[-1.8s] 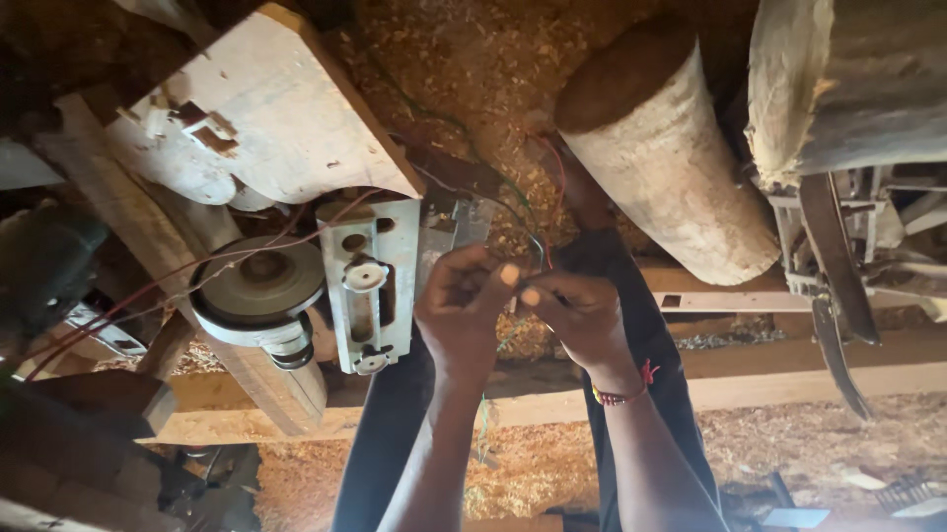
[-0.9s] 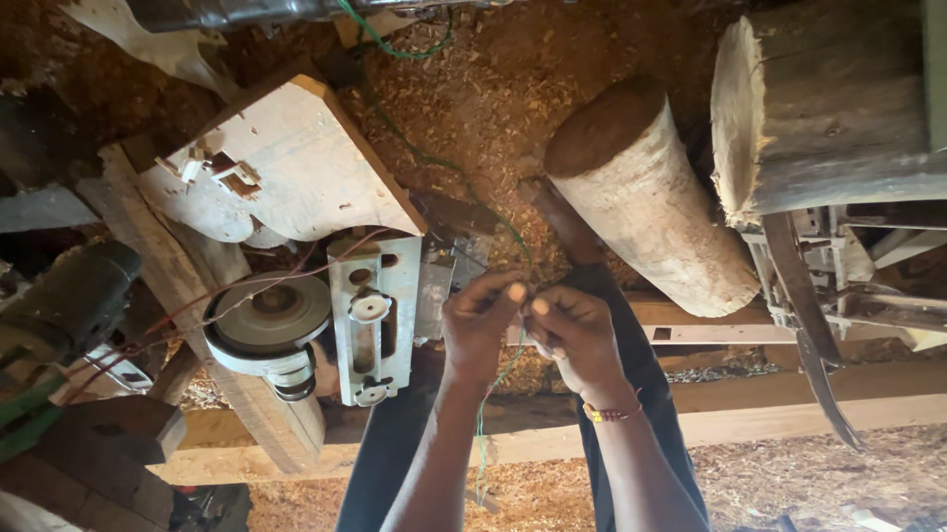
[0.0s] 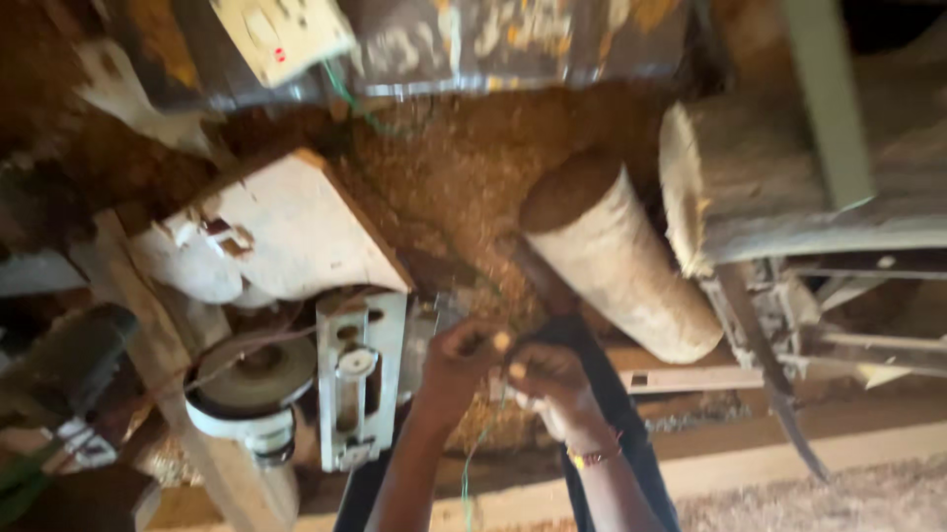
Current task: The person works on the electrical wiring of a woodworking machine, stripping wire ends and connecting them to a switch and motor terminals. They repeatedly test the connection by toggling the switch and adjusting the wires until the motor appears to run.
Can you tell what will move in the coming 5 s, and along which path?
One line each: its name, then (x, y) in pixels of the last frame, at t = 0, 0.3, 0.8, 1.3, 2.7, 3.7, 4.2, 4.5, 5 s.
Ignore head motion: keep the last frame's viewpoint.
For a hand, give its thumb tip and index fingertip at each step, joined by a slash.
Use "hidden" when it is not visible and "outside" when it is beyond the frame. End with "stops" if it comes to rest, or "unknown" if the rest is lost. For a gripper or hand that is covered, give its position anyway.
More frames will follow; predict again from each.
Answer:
red wire: (506, 369) (507, 375) (513, 357) (525, 311) (533, 376) (535, 351) (540, 333) (538, 345) (557, 319)
dark blue wire: hidden hidden hidden hidden (526, 379) (538, 330) (544, 306) (539, 331) (570, 292)
left hand: (499, 340)/(502, 337) (492, 354)/(489, 352) (489, 316)/(488, 326) (495, 326)/(496, 320) (530, 322)/(531, 327) (511, 328)/(514, 310) (505, 348)/(505, 346) (518, 335)/(516, 322) (565, 357)/(559, 327)
right hand: (513, 374)/(509, 367) (507, 370)/(510, 377) (513, 345)/(517, 357) (521, 336)/(519, 331) (552, 348)/(544, 355) (544, 357)/(545, 364) (534, 371)/(535, 363) (563, 343)/(558, 327) (600, 334)/(588, 280)

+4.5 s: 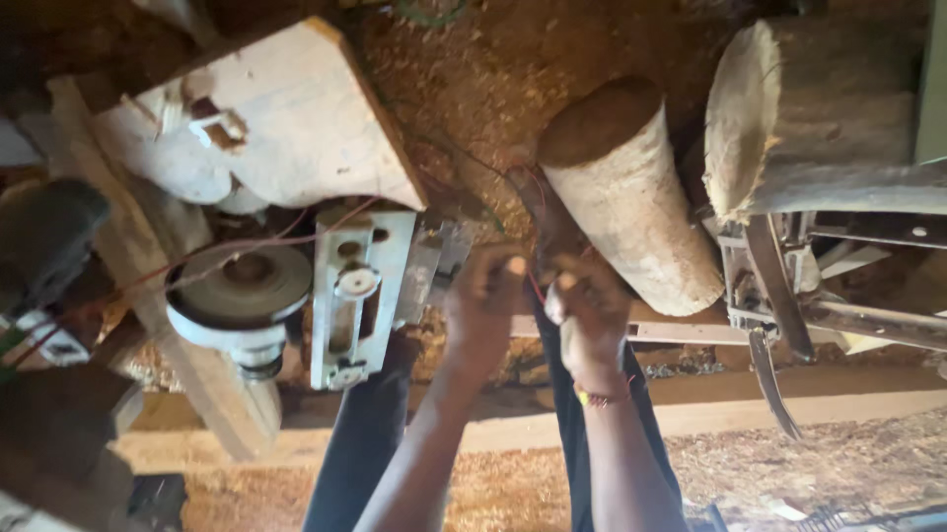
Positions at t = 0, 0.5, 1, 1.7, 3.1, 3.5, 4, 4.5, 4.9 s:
red wire: (537, 281) (576, 250) (614, 204) (627, 115) (665, 101) (563, 228) (573, 211) (597, 184) (596, 187)
dark blue wire: (540, 266) (596, 221) (545, 136) hidden hidden (558, 225) (594, 203) (578, 199) (579, 202)
left hand: (519, 268)/(518, 253) (574, 292)/(575, 259) (580, 205)/(568, 182) (437, 142)/(432, 117) (546, 245)/(552, 231) (560, 257)/(565, 237) (227, 34)/(241, 55) (187, 108)/(175, 125) (218, 105)/(203, 123)
right hand: (563, 282)/(559, 265) (626, 270)/(622, 208) (716, 108)/(728, 91) (699, 28)/(707, 22) (784, 260)/(776, 228) (587, 259)/(588, 248) (603, 247)/(612, 241) (600, 244)/(605, 238) (598, 252)/(601, 242)

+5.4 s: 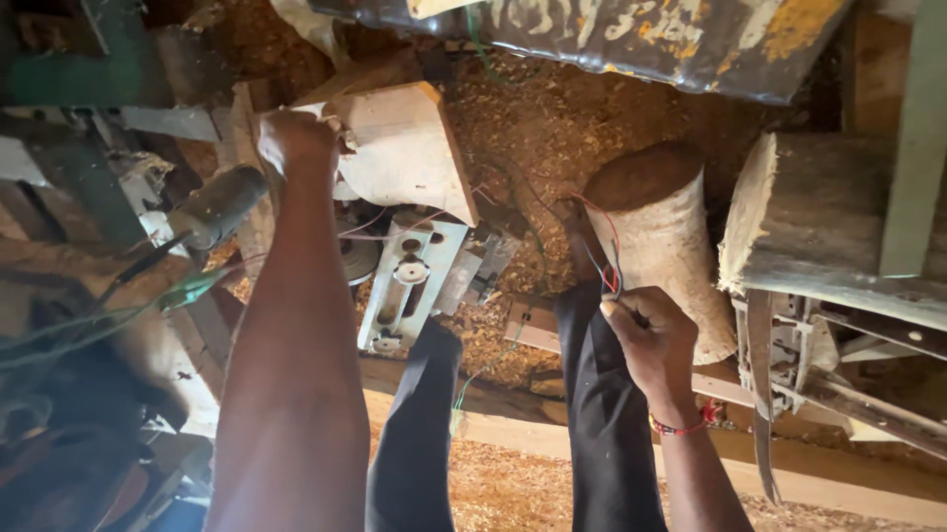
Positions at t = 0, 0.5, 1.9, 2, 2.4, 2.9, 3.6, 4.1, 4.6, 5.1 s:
red wire: (614, 259) (612, 261) (663, 293) (668, 299) (609, 196) (653, 195) (647, 199) (640, 182) (643, 175) (648, 183)
dark blue wire: (601, 269) (606, 267) (639, 310) (644, 312) (577, 209) (444, 160) (446, 144) (468, 111) (486, 119) (486, 107)
white switch and socket board: (440, 6) (440, 6) (440, 6) (440, 6) (440, 6) (440, 6) (440, 6) outside outside outside
left hand: (320, 121)/(312, 122) (329, 141)/(312, 126) (571, 287)/(574, 276) (633, 346)/(633, 326) (572, 242)/(562, 235) (410, 61)/(413, 49) (420, 14)/(423, 24) outside (451, 26)/(463, 5) (428, 12)/outside
right hand: (609, 304)/(614, 299) (618, 292)/(624, 296) (693, 353)/(692, 349) (696, 357)/(691, 347) (581, 264)/(576, 246) (690, 153)/(697, 137) (691, 137)/(702, 124) (670, 135)/(684, 121) (666, 115)/(674, 120) (679, 111)/(691, 110)

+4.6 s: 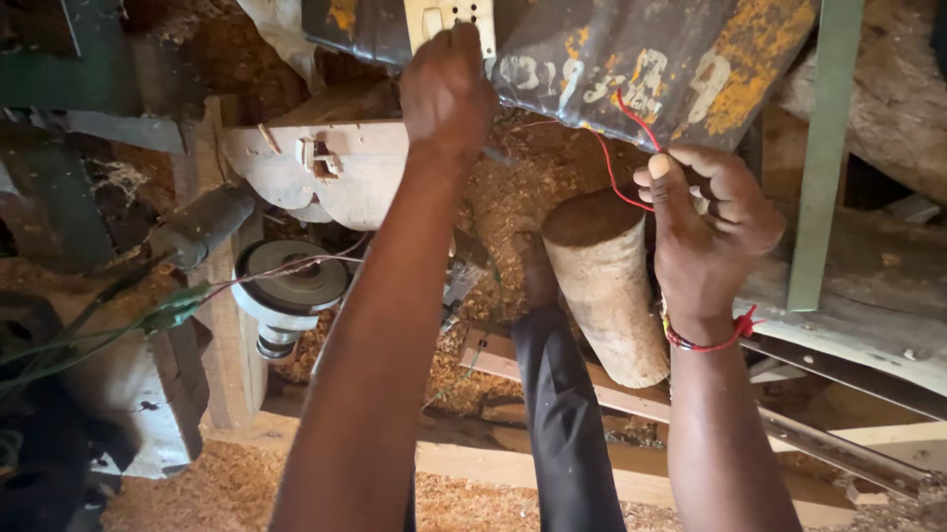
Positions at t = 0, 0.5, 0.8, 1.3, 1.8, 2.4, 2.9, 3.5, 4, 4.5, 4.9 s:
red wire: (639, 204) (647, 213) (652, 210) (661, 199) (637, 195) (540, 89) (523, 80) (530, 68) (509, 46) (502, 42) hidden
dark blue wire: (496, 152) (492, 141) (481, 136) (493, 152) (518, 138) (526, 141) (500, 114) stops
white switch and socket board: (450, 27) (457, 40) (454, 33) (482, 54) (493, 45) (475, 46) stops
left hand: (459, 69)/(471, 54) (437, 56)/(423, 37) (427, 44)/(433, 27) (463, 93)/(459, 52) (496, 75)/(484, 38) (491, 47)/(470, 40) (589, 413)/(575, 408) (593, 452)/(569, 430) (602, 466)/(572, 431) (608, 479)/(570, 429) (611, 488)/(569, 427)
right hand: (659, 157)/(664, 161) (668, 155)/(677, 154) (667, 158)/(675, 156) (674, 137)/(682, 141) (660, 137)/(667, 142) (585, 81)/(584, 73) (561, 67)/(557, 62) (557, 52)/(552, 53) (529, 33)/(526, 27) (524, 12)/(526, 24) (526, 27)/(525, 35)

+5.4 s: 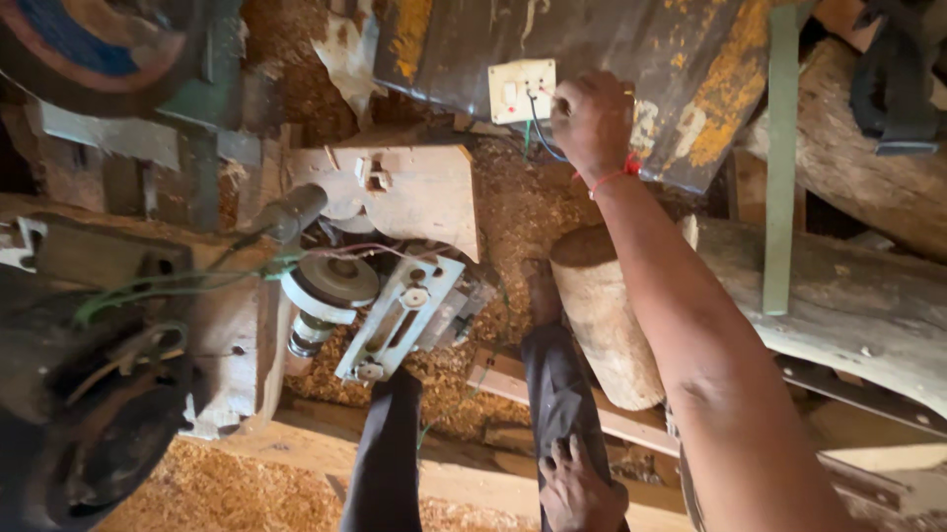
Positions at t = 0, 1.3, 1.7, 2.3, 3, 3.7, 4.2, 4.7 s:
long flat green strip: (780, 160) (401, 267) (349, 228) (335, 232) (377, 221) (354, 252) (370, 210) (353, 199)
right hand: (559, 96)/(562, 99) (505, 315)/(483, 268) (470, 240)/(431, 210) (411, 240)/(454, 242) (502, 247)/(463, 208) (479, 278)/(429, 239) (474, 249)/(450, 208) (460, 243)/(444, 200)

